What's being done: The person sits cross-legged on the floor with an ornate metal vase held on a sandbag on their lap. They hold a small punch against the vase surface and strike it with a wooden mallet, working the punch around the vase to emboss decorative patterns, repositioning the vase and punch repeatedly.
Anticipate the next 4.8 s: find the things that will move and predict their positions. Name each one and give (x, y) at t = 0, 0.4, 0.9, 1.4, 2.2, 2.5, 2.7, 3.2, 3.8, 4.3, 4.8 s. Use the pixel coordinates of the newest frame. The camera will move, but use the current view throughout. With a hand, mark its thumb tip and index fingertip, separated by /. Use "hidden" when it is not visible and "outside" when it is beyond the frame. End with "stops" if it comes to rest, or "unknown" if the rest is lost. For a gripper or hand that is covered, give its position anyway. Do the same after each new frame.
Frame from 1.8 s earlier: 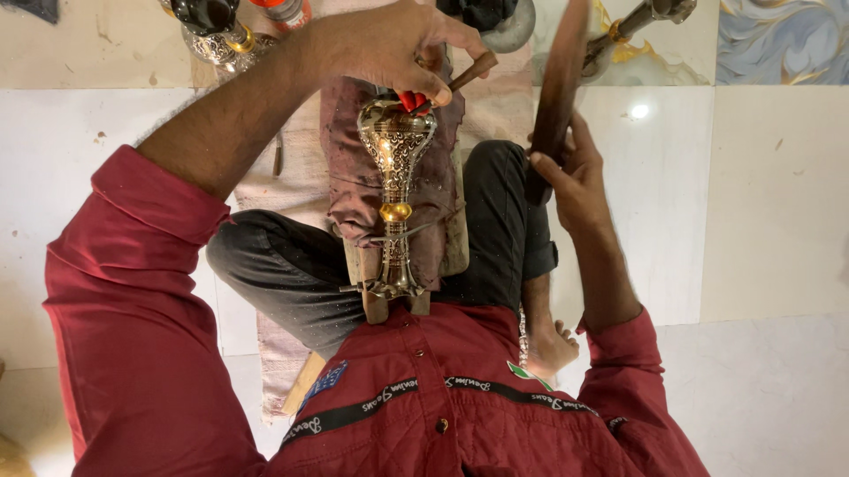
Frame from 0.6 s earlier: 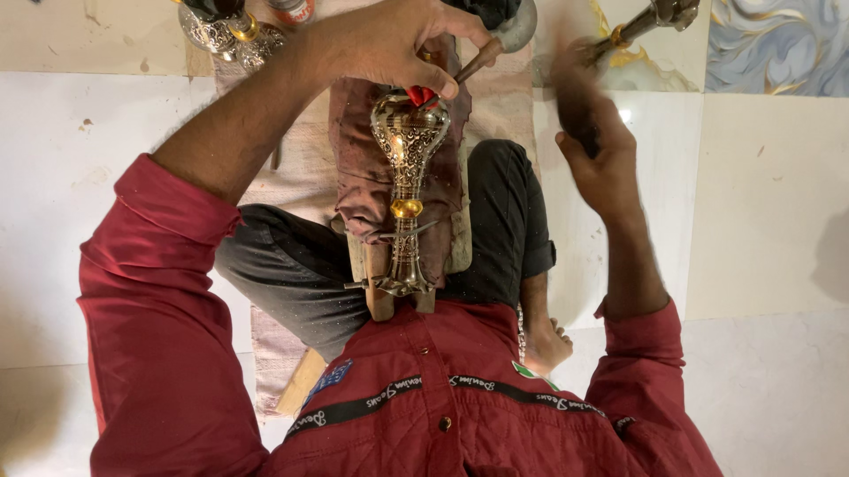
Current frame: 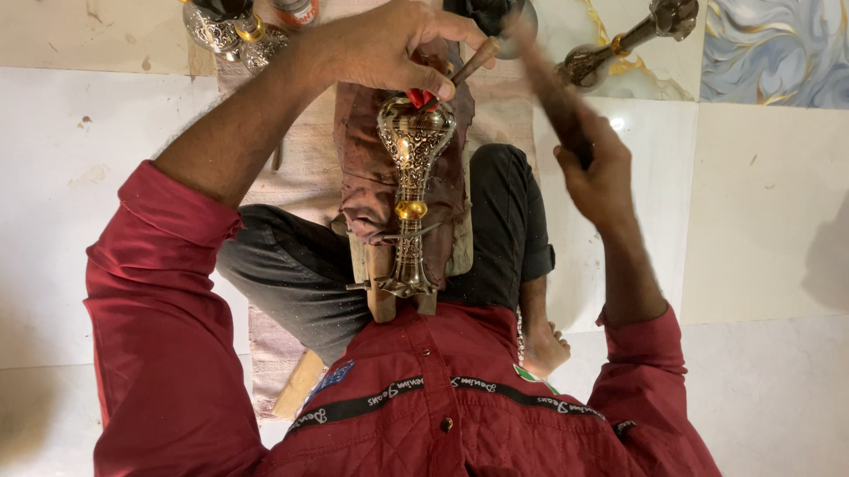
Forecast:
small metal punch: (467, 70) (467, 71) (465, 68) (462, 70) (434, 50) (448, 43) (453, 52) (457, 52) stops
flat wooden mallet stick: (552, 90) (548, 71) (525, 112) (549, 58) (558, 90) (485, 141) (487, 139) (500, 119) (540, 49) (581, 56) (541, 59)
left hand: (451, 95)/(487, 59) (458, 96)/(490, 47) (448, 95)/(480, 56) (452, 96)/(485, 52) (430, 82)/(443, 21) (443, 81)/(447, 23) (449, 86)/(449, 45) (451, 85)/(461, 26) (451, 81)/(456, 36) (457, 83)/(467, 31) (453, 84)/(464, 31)
right hand: (557, 152)/(570, 95) (577, 125)/(595, 60) (575, 153)/(567, 104) (589, 113)/(605, 52) (550, 151)/(570, 106) (506, 190)/(507, 139) (509, 188)/(508, 137) (538, 145)/(522, 108) (572, 89)/(566, 37) (566, 88)/(588, 29) (565, 99)/(568, 57)

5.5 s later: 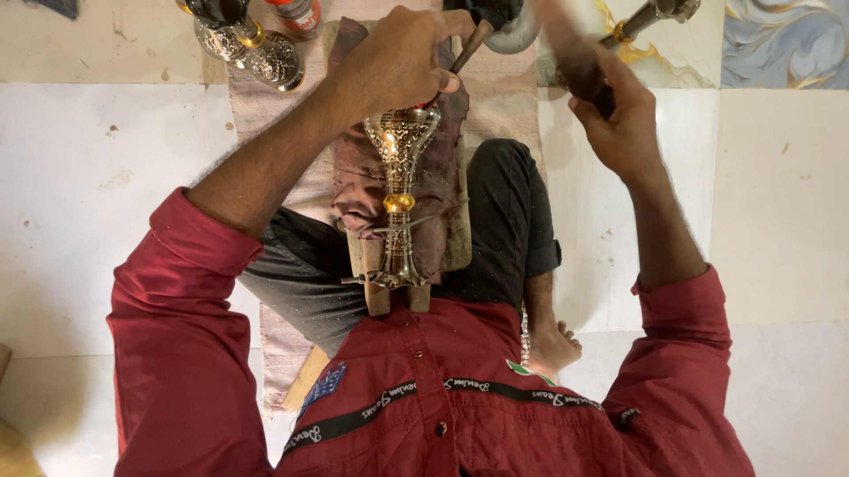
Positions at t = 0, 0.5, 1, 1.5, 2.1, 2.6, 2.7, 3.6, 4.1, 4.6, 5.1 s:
small metal punch: (466, 54) (460, 53) (460, 48) (463, 51) (467, 56) (469, 58) (470, 58) (454, 39) (459, 38) (462, 43) (465, 48)
flat wooden mallet stick: (573, 53) (539, 74) (574, 42) (564, 43) (555, 53) (587, 62) (560, 58) (520, 78) (561, 26) (588, 43) (547, 39)
left hand: (458, 83)/(479, 29) (453, 82)/(469, 23) (453, 75)/(469, 17) (457, 78)/(474, 27) (459, 84)/(476, 36) (460, 83)/(475, 41) (460, 83)/(475, 45) (447, 71)/(457, 11) (454, 69)/(459, 17) (450, 77)/(467, 20) (450, 79)/(464, 37)
right hand: (573, 98)/(591, 43) (554, 129)/(556, 74) (568, 88)/(575, 35) (573, 89)/(583, 34) (579, 94)/(579, 44) (564, 99)/(588, 46) (576, 100)/(586, 50) (571, 113)/(556, 68) (586, 67)/(585, 14) (571, 76)/(591, 15) (589, 77)/(582, 28)

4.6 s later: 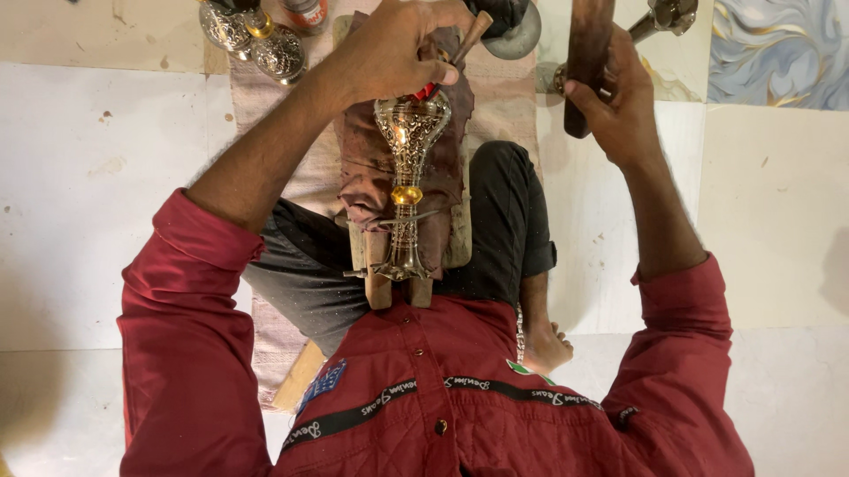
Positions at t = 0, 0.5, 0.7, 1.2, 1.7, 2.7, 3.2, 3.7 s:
small metal punch: (466, 46) (468, 52) (469, 51) (471, 54) (449, 39) (458, 43) (460, 44) (464, 46)
flat wooden mallet stick: (586, 53) (546, 48) (546, 47) (579, 53) (518, 92) (547, 28) (586, 34) (597, 52)
left hand: (452, 79)/(471, 24) (452, 81)/(468, 41) (456, 82)/(468, 49) (455, 82)/(483, 35) (443, 75)/(452, 25) (449, 76)/(463, 21) (455, 77)/(468, 22) (456, 79)/(474, 28)
right hand: (569, 84)/(590, 26) (585, 87)/(581, 39) (581, 91)/(581, 40) (569, 92)/(592, 45) (540, 138)/(540, 85) (587, 67)/(586, 16) (578, 73)/(600, 23) (577, 78)/(600, 13)

